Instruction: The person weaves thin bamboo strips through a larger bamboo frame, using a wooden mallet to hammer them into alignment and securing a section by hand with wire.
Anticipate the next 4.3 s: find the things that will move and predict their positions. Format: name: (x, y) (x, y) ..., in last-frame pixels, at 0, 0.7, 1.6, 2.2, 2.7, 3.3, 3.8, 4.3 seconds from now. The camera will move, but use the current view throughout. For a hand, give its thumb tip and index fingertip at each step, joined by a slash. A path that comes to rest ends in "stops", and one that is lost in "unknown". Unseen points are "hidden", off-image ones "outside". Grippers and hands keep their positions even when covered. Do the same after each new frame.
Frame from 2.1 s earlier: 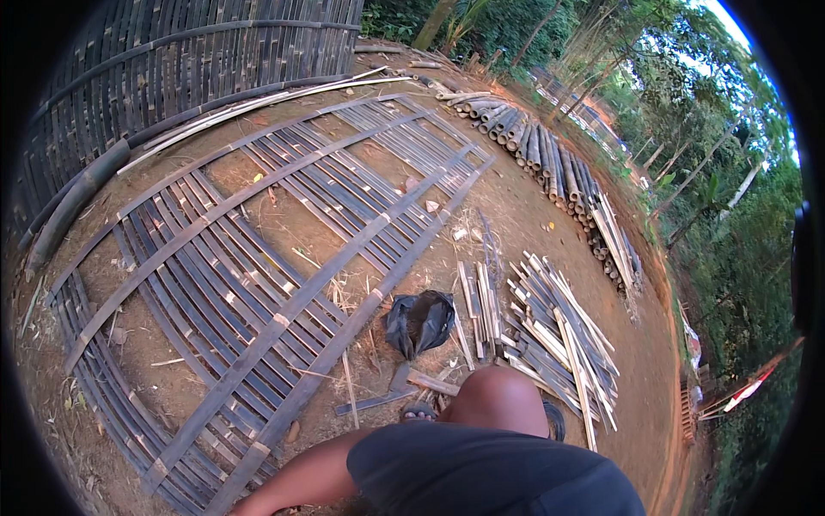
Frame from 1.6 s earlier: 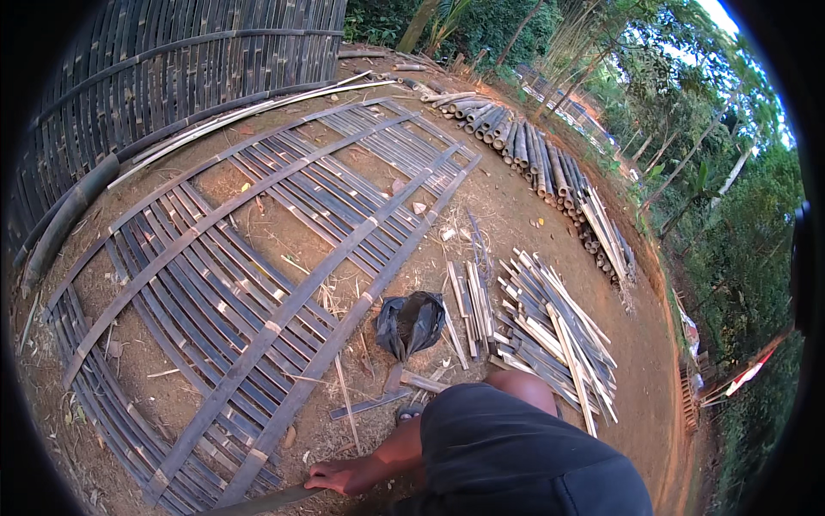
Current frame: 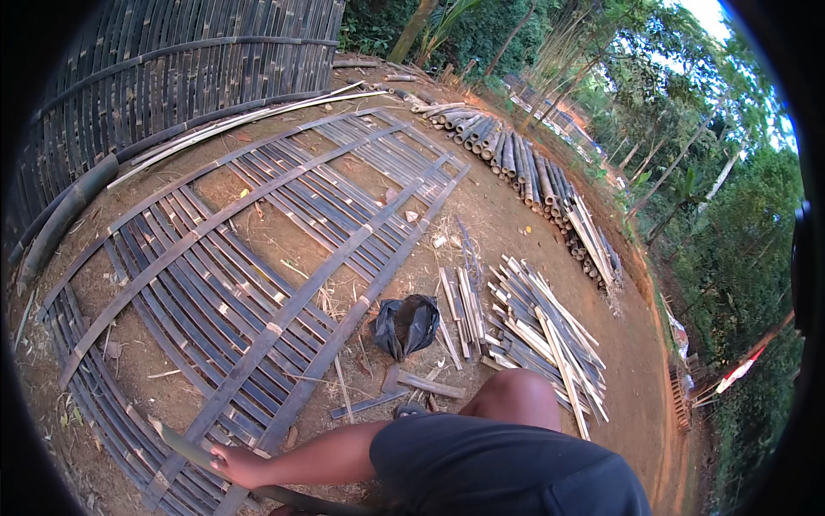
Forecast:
long greenish pointed bamboo strip: (251, 480) (335, 488) (345, 510) outside outside (325, 514) (304, 504) (307, 510)
left hand: outside/(309, 514) (220, 471)/(218, 471) (261, 489)/(244, 473) stops
right hand: (216, 462)/(218, 454) (337, 488)/(335, 477) (348, 509)/(356, 500) (343, 513)/(352, 512) (331, 511)/(339, 508) (320, 506)/(326, 504) (280, 483)/(281, 472) outside/(338, 511)

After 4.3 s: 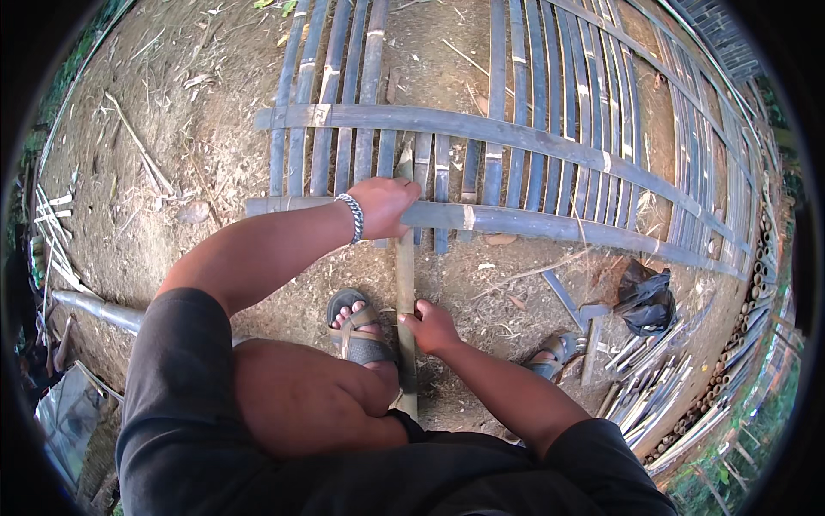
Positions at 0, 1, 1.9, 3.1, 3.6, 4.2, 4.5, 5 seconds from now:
long greenish pointed bamboo strip: (406, 290) (455, 371) (456, 418) (455, 402) stops
short bamboo slat with pale band: hidden hidden hidden hidden (657, 278) (442, 263) (438, 230) (461, 249)
left hand: (400, 226)/(405, 199) (394, 221)/(399, 197) (389, 220)/(393, 193) (383, 220)/(389, 192) (394, 228)/(394, 198) (399, 228)/(402, 204) stops
right hand: (401, 317)/(414, 315) (448, 419)/(455, 418) (442, 388)/(440, 385) (621, 377)/(620, 380) (655, 289)/(657, 290) (435, 305)/(448, 294) (430, 273)/(446, 258) (457, 288)/(472, 267)

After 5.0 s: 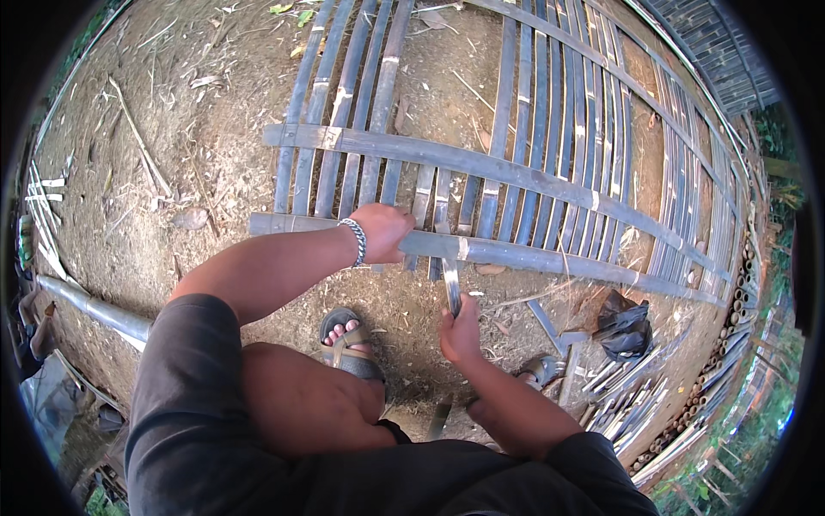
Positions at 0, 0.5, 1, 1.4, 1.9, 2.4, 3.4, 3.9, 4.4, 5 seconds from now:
short bamboo slat with pale band: (451, 276) (461, 277) (458, 280) (450, 232) (453, 259) (452, 324) (458, 309) (458, 309) (458, 309) (450, 323)
left hand: (396, 254)/(400, 231) (396, 252)/(398, 229) (394, 252)/(397, 229) (395, 254)/(397, 230) (396, 253)/(397, 230) (398, 252)/(396, 228) (425, 225)/(405, 216) (426, 222)/(407, 220) (417, 239)/(398, 226) (422, 248)/(399, 225)
right hand: (446, 313)/(461, 294) (458, 310)/(473, 294) (456, 317)/(471, 301) (440, 284)/(457, 272) (443, 301)/(459, 290) (445, 365)/(462, 351) (404, 270)/(420, 266) (408, 272)/(423, 266) (403, 272)/(420, 262) (436, 353)/(454, 335)

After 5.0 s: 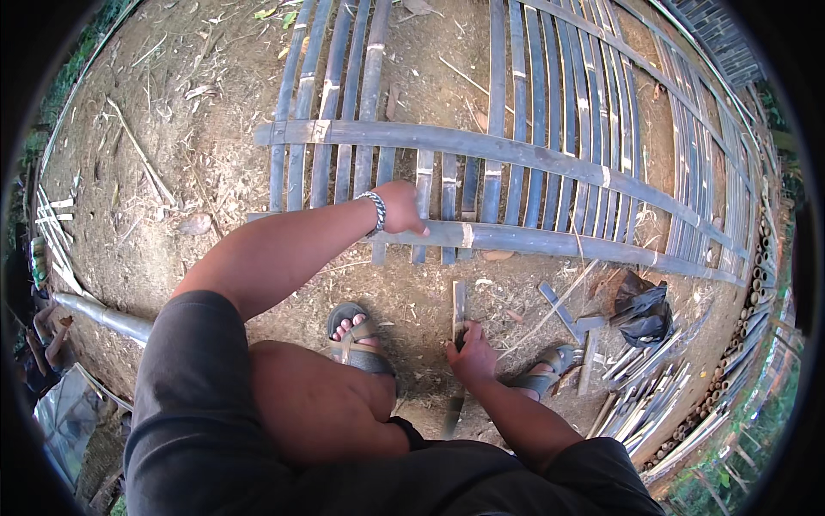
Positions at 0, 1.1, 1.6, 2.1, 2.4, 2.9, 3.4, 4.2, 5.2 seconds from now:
short bamboo slat with pale band: (459, 313) (420, 202) (419, 199) (433, 199) stops
right hand: (448, 345)/(466, 325) (428, 260)/(440, 240) (437, 250)/(447, 238) (441, 276)/(455, 256) (453, 280)/(481, 262) (448, 261)/(473, 250) (444, 257)/(448, 255) (446, 254)/(457, 245) (468, 252)/(480, 255)

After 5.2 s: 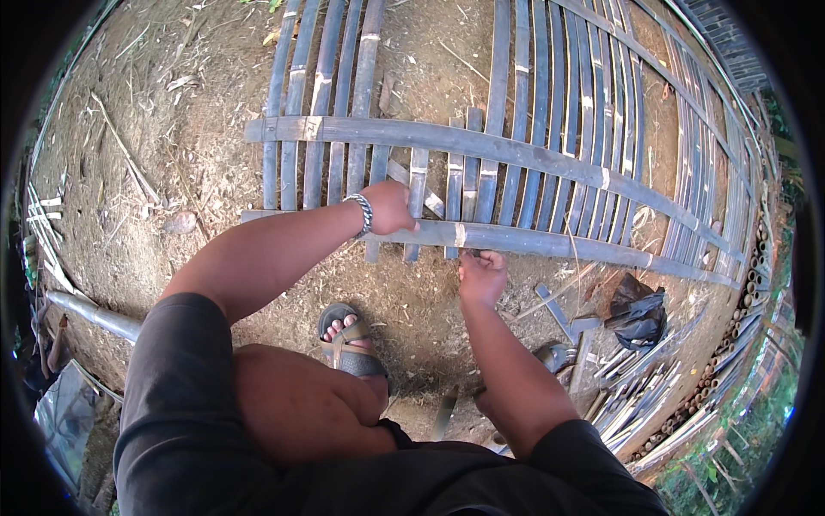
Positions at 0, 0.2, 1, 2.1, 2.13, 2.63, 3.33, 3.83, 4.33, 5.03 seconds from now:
short blue-grey bamboo slat: (452, 201) (452, 201) (452, 201) (451, 198) (451, 198) (442, 199) (443, 206) (445, 204) (450, 278) (463, 310)
short dark bamboo slat: (470, 181) (470, 179) (472, 178) (468, 186) (468, 187) (463, 194) hidden hidden (467, 271) (466, 309)
left hand: (413, 231)/(393, 217) (413, 213)/(397, 216) (415, 209)/(399, 214) (419, 235)/(392, 218) (419, 235)/(392, 219) (419, 234)/(391, 217) (414, 230)/(390, 215) (414, 227)/(390, 217) (417, 223)/(392, 216) (415, 211)/(394, 215)
right hand: (463, 250)/(475, 253) (458, 269)/(471, 269) (454, 229)/(465, 209) (461, 241)/(477, 237) (461, 240)/(478, 236) (452, 245)/(460, 240) (431, 258)/(438, 257) (419, 247)/(420, 243) (443, 312)/(443, 304) (469, 357)/(481, 349)

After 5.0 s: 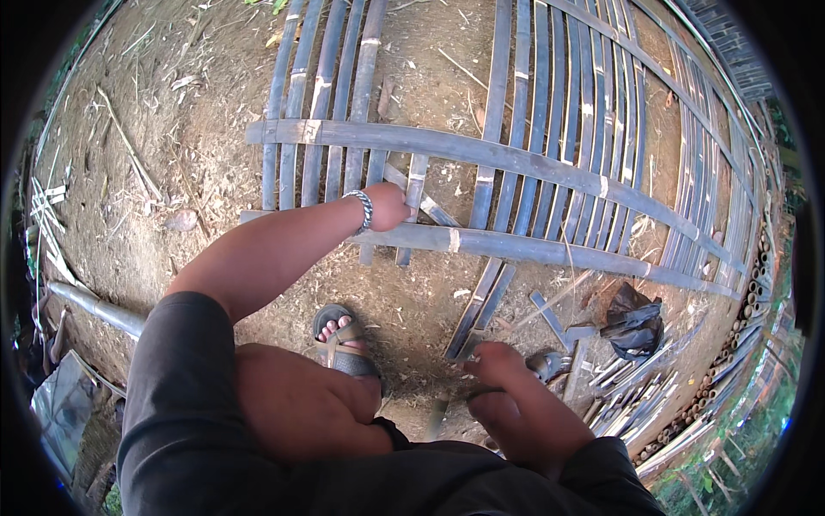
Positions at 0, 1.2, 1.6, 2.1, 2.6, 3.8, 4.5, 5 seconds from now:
short bamboo slat with pale band: (428, 205) (428, 205) (423, 200) (430, 192) (429, 194) (402, 185) stops
left hand: (411, 215)/(391, 218) (400, 231)/(397, 221) (407, 238)/(398, 216) (411, 215)/(399, 221) (410, 222)/(401, 221) (399, 237)/(391, 225) (395, 226)/(390, 221) (395, 227)/(391, 220)
right hand: (462, 361)/(474, 354) (413, 199)/(432, 175) (446, 221)/(453, 196) (449, 198)/(442, 190) (452, 204)/(444, 188) (410, 202)/(436, 170) (406, 208)/(434, 172) (406, 208)/(435, 170)

